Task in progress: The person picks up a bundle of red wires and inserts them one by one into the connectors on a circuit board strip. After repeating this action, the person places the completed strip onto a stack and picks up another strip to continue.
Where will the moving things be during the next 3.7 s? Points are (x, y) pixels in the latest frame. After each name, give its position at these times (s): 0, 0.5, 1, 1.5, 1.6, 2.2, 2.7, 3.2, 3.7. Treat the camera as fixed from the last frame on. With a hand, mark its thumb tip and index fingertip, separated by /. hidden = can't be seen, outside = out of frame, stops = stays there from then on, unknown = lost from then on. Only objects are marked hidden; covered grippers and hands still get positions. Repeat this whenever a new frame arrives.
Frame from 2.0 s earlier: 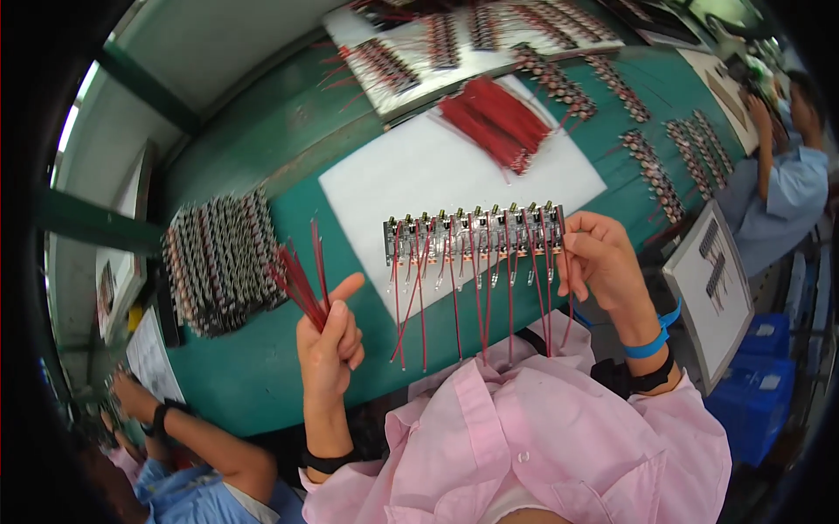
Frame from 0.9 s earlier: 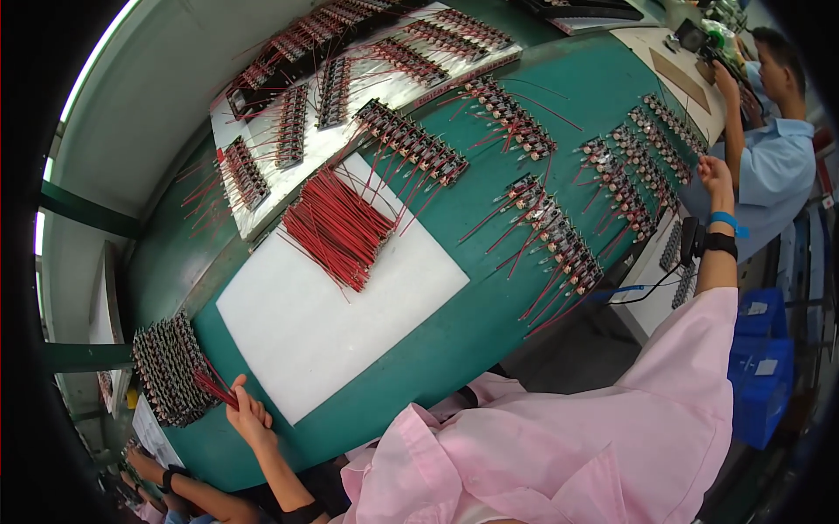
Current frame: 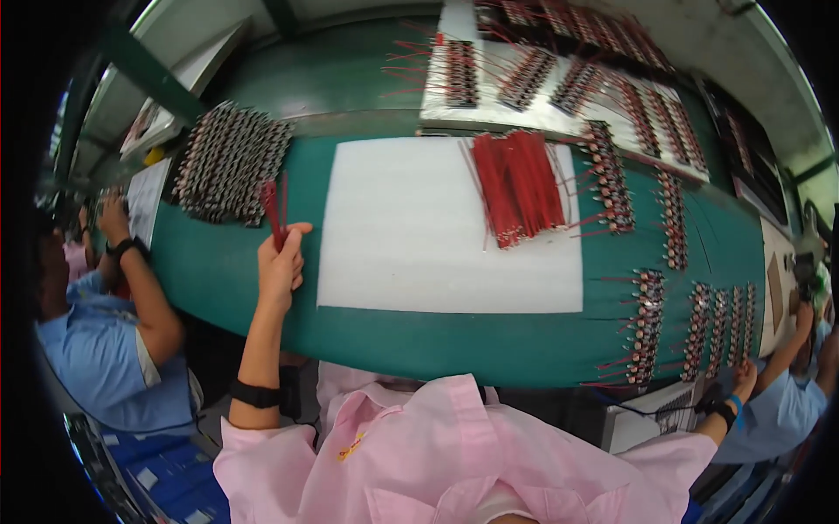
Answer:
circuit board strip: hidden hidden (196, 159) (200, 155) (201, 156) (194, 148) (321, 232) (368, 243) (395, 248)
bundle of red wires: (275, 216) (223, 221) (176, 194) (173, 189) (173, 189) (148, 199) (257, 284) (309, 296) (256, 248)
left hand: (296, 228)/(307, 229) (242, 226)/(251, 235) (191, 196)/(198, 209) (191, 191)/(199, 203) (191, 192)/(199, 203) (175, 199)/(183, 204) (298, 290)/(307, 296) (350, 307)/(363, 316) (275, 263)/(291, 271)
right hand: (739, 368)/(739, 363) (756, 374)/(751, 371) (734, 425)/(727, 421) (458, 333)/(463, 348) (446, 328)/(452, 345) (440, 335)/(444, 349) (373, 331)/(372, 335) (383, 310)/(381, 316) (458, 292)/(465, 301)

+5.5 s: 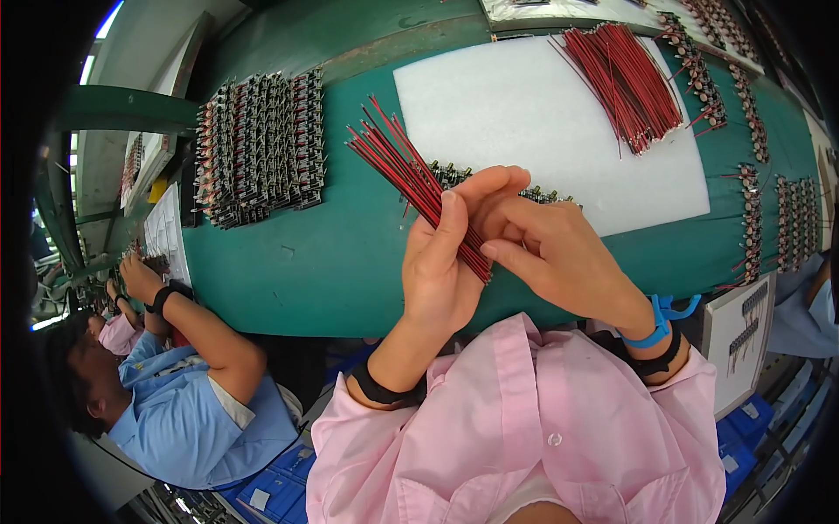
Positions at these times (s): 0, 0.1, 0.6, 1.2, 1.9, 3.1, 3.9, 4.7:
bundle of red wires: (419, 190) (417, 193) (466, 216) (495, 232) (419, 320) (433, 301) (438, 87) (492, 98)
single red wire: hidden hidden (565, 166) (580, 194) (647, 183) (576, 261) (576, 279) (576, 279)
left hand: (443, 191)/(502, 170) (446, 193)/(502, 172) (495, 242)/(506, 245) (514, 262)/(515, 260) (465, 289)/(456, 312) (468, 289)/(459, 294) (457, 68)/(515, 71) (512, 130)/(510, 143)
right hand: (496, 246)/(504, 241) (498, 254)/(508, 252) (529, 236)/(533, 232) (536, 261)/(537, 263) (594, 199)/(594, 197) (591, 210)/(585, 203) (507, 157)/(505, 154) (533, 113)/(537, 121)

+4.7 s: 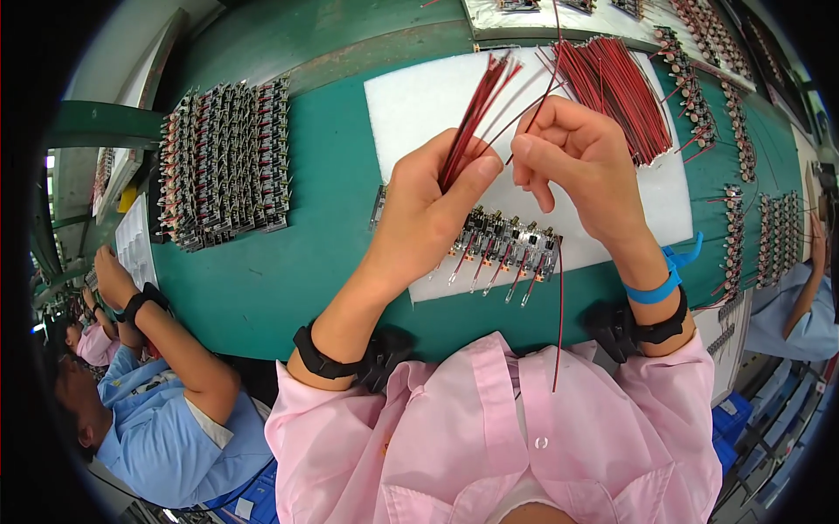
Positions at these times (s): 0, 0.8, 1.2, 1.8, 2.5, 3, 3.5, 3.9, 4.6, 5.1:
bundle of red wires: (472, 121) (487, 131) (449, 141) (447, 138) (420, 120) (426, 143) (460, 122) (460, 128) (470, 137) (469, 139)
single red wire: (549, 81) (594, 139) (607, 165) (614, 173) (542, 294) stops
single red wire: hidden hidden hidden hidden hidden (451, 116) (540, 115) (549, 119) (587, 156) (589, 173)
left hand: (494, 159)/(489, 171) (502, 154)/(484, 186) (475, 127)/(448, 202) (476, 133)/(447, 201) (449, 112)/(459, 163) (451, 113)/(500, 127) (496, 158)/(501, 172) (500, 165)/(499, 186) (502, 167)/(487, 173) (504, 164)/(489, 167)
right hand: (518, 141)/(521, 149) (552, 212)/(560, 213) (561, 222)/(566, 221) (561, 222)/(565, 218) (572, 237)/(560, 227) (483, 180)/(480, 184) (520, 151)/(522, 156) (515, 160)/(518, 159) (539, 217)/(542, 214) (538, 215)/(541, 211)

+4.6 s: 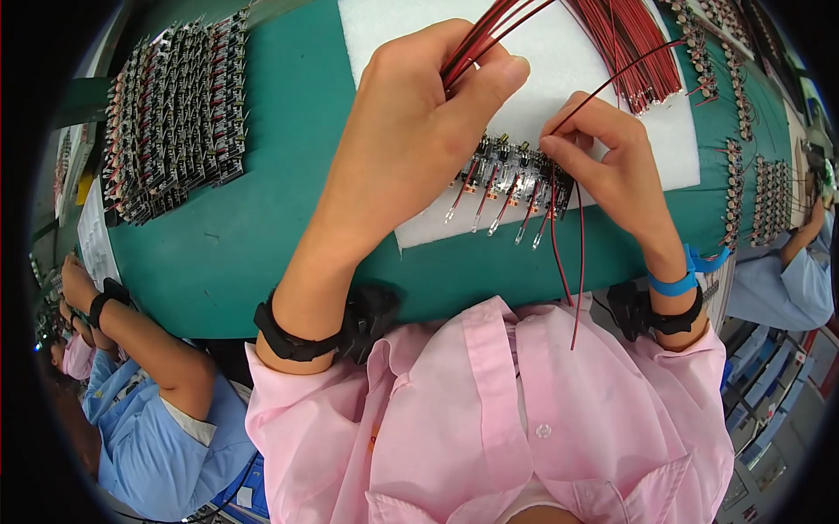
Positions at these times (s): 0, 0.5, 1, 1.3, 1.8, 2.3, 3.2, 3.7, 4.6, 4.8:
bundle of red wires: (480, 39) (479, 41) (475, 38) (453, 22) (455, 9) (461, 5) (417, 48) (393, 48) (427, 12) (439, 26)
single red wire: (611, 79) (614, 97) (621, 120) (601, 112) (569, 106) (550, 100) (516, 245) stops
single red wire: hidden hidden hidden hidden hidden hidden hidden (475, 4) outside (518, 18)
left hand: (521, 74)/(498, 84) (526, 69)/(500, 78) (522, 68)/(494, 89) (512, 64)/(491, 81) (507, 64)/(483, 80) (509, 63)/(482, 77) (422, 24)/(488, 23) (425, 9)/(460, 9) (481, 57)/(463, 73) (492, 73)/(473, 88)
right hand: (550, 146)/(552, 143) (549, 143)/(552, 139) (550, 146)/(551, 141) (541, 145)/(546, 141) (538, 140)/(545, 138) (533, 138)/(540, 135) (520, 100)/(519, 96) (502, 79)/(500, 98) (501, 45)/(499, 61) (515, 67)/(523, 90)

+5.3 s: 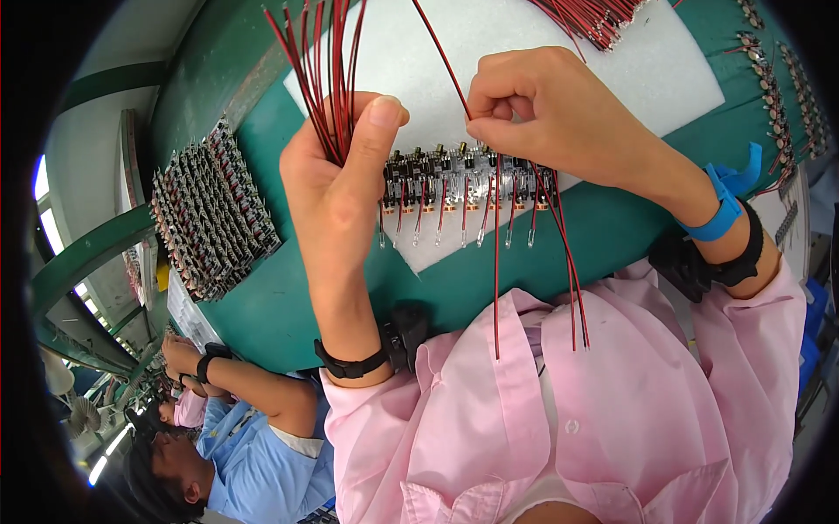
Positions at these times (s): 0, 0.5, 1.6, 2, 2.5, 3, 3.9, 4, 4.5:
bundle of red wires: (326, 89) (335, 98) (241, 104) (318, 127) (295, 132) (280, 142) (298, 137) (294, 135) (288, 94)
single red wire: (444, 59) (443, 71) (431, 125) (395, 215) (395, 215) (410, 231) (490, 254) stops
left hand: (390, 105)/(396, 121) (398, 101)/(398, 121) (323, 102)/(350, 110) (310, 93)/(354, 64) (288, 105)/(337, 68) (270, 113)/(315, 77) (295, 105)/(346, 68) (290, 104)/(352, 62) (347, 89)/(380, 102)
right hand: (484, 127)/(494, 125) (480, 131)/(494, 127) (494, 143)/(496, 140) (413, 114)/(421, 109) (424, 122)/(431, 120) (535, 136)/(498, 138) (383, 134)/(404, 131) (370, 133)/(393, 135) (348, 54)/(351, 79)

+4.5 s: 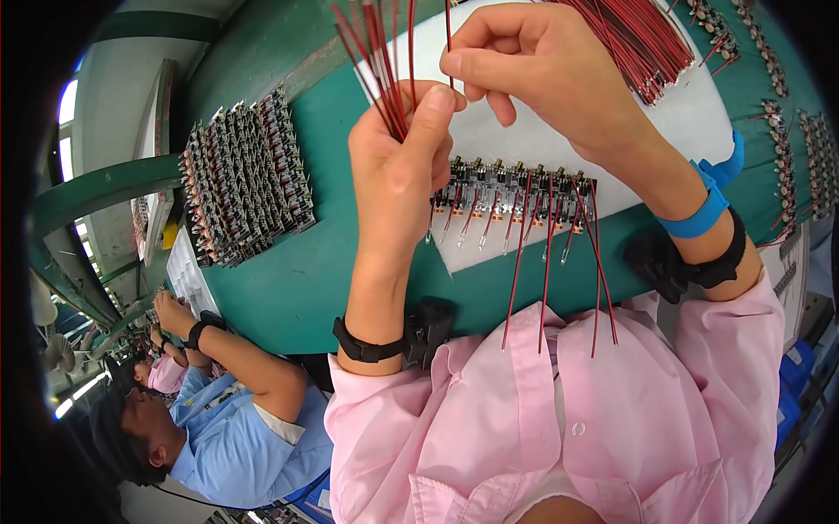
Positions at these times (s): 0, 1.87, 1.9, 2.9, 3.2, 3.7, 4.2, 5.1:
bundle of red wires: (381, 76) (416, 86) (415, 88) (414, 94) (418, 94) (325, 111) (379, 108) (424, 82)
single red wire: (448, 37) (501, 87) (501, 87) (507, 91) (509, 90) (509, 242) (507, 259) (507, 259)
single red wire: hidden hidden hidden hidden hidden hidden (422, 97) (476, 48)
left hand: (440, 88)/(460, 107) (444, 91)/(449, 106) (445, 92)/(449, 106) (445, 93)/(443, 111) (453, 95)/(445, 114) (349, 78)/(400, 71) (401, 69)/(444, 59) (467, 96)/(467, 111)
right hand: (454, 58)/(449, 80) (523, 146)/(538, 145) (523, 149)/(538, 147) (527, 153)/(537, 154) (526, 152)/(536, 148) (530, 167)/(528, 165) (448, 128)/(458, 126) (469, 78)/(480, 87)

